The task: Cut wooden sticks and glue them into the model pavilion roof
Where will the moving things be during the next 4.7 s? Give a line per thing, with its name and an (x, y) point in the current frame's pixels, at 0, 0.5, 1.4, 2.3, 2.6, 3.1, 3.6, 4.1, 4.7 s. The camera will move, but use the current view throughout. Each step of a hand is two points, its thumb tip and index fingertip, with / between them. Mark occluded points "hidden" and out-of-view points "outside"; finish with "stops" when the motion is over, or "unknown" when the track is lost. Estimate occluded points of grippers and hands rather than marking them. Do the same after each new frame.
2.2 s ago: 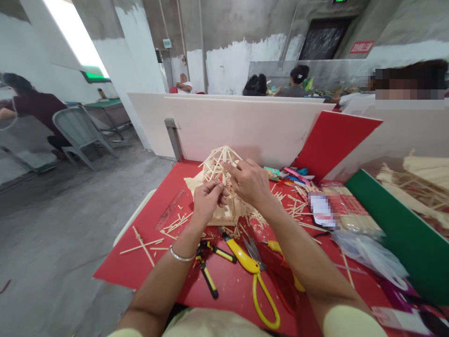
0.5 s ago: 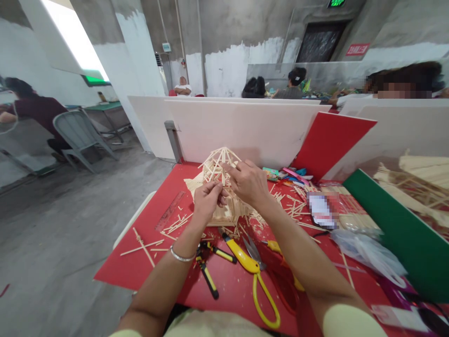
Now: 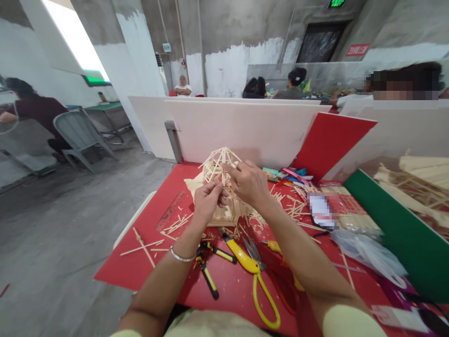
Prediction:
left hand: (224, 183)/(226, 190) (224, 183)/(226, 186) (225, 183)/(227, 188) (224, 182)/(227, 189) (222, 181)/(227, 192) (221, 190)/(226, 187) stops

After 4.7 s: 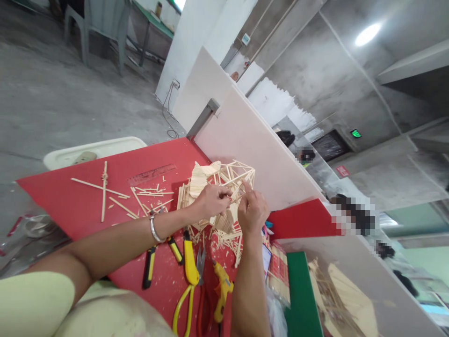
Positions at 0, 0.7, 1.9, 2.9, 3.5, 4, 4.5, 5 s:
left hand: (227, 202)/(234, 203) (227, 201)/(231, 204) (237, 203)/(235, 197) (229, 202)/(230, 194) (216, 195)/(219, 190) (196, 202)/(200, 192) (196, 221)/(200, 215) (195, 226)/(200, 220)
right hand: (248, 197)/(244, 181) (248, 196)/(244, 182) (247, 195)/(246, 178) (246, 196)/(248, 179) (247, 196)/(247, 179) (261, 230)/(261, 215) (220, 244)/(221, 232) (210, 238)/(209, 228)

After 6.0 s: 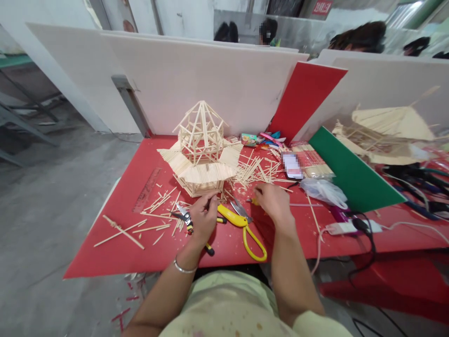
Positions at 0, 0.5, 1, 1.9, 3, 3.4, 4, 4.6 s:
short wooden stick: hidden hidden (247, 190) (218, 172) (202, 167) (204, 178) (224, 178) (201, 155)
left hand: (215, 199)/(218, 192) (217, 199)/(220, 193) (225, 200)/(227, 196) (210, 182)/(212, 185) (203, 167)/(204, 169) (203, 167)/(204, 168) (218, 185)/(216, 187) (202, 158)/(202, 161)
right hand: (255, 190)/(255, 191) (231, 183)/(235, 180) (250, 200)/(247, 198) (224, 164)/(223, 169) (205, 185)/(202, 183) (209, 194)/(205, 183) (233, 172)/(229, 167) (201, 174)/(195, 173)

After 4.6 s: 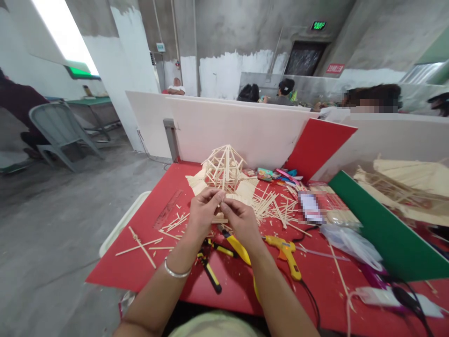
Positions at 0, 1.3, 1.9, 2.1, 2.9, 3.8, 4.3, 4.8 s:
yellow utility knife: (237, 246) (237, 246) (237, 246) (235, 243) (230, 237) (232, 262) (232, 269) (223, 293)
short wooden stick: (224, 188) (225, 169) (224, 188) (215, 222) (206, 254) (211, 254) (210, 259) (199, 285)
left hand: (224, 191)/(223, 193) (229, 156)/(219, 154) (215, 170)/(208, 174) (214, 218)/(213, 212) (212, 249)/(217, 250) (220, 249)/(223, 252) (220, 256)/(225, 258) (208, 284)/(204, 302)
right hand: (222, 204)/(217, 202) (223, 182)/(220, 186) (223, 201)/(219, 203) (215, 237)/(209, 237) (235, 245)/(236, 234) (233, 277)/(235, 253) (235, 282)/(235, 262) (229, 308)/(230, 278)

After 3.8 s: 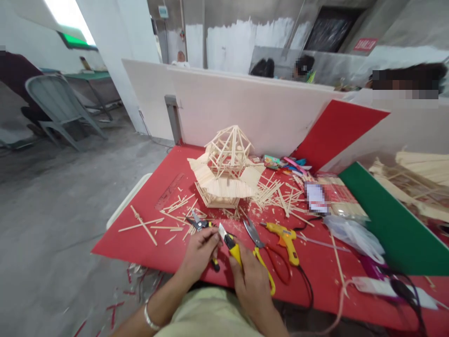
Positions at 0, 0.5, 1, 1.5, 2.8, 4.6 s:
yellow utility knife: (232, 245) (232, 251) (222, 273) (227, 264) (260, 256) (250, 258)
short wooden stick: (212, 237) (210, 241) (199, 264) (201, 256) (172, 281) (191, 279)
left hand: (221, 232)/(224, 235) (221, 239)/(225, 241) (208, 263)/(203, 280) (200, 252)/(203, 253) (181, 274)/(183, 282) (193, 277)/(196, 282)
right hand: (233, 259)/(236, 237) (235, 264)/(236, 245) (227, 286)/(229, 259) (231, 277)/(233, 251) (249, 272)/(255, 248) (244, 276)/(249, 253)

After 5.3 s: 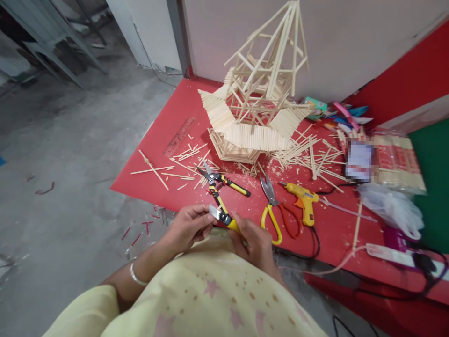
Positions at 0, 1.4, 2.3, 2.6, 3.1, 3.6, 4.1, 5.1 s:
yellow utility knife: (228, 221) (225, 218) (248, 215) (227, 221) (228, 222) (226, 223) (231, 222) (248, 187)
left hand: (217, 214)/(216, 221) (212, 209)/(210, 217) (207, 215)/(208, 221) (213, 210)/(212, 216) (211, 214)/(209, 220) (212, 214)/(210, 218) (212, 217)/(210, 220) (217, 201)/(218, 200)
right hand: (234, 232)/(233, 211) (230, 229)/(230, 209) (252, 226)/(258, 207) (232, 231)/(233, 210) (238, 230)/(242, 209) (232, 234)/(232, 213) (239, 231)/(243, 211) (251, 200)/(257, 187)

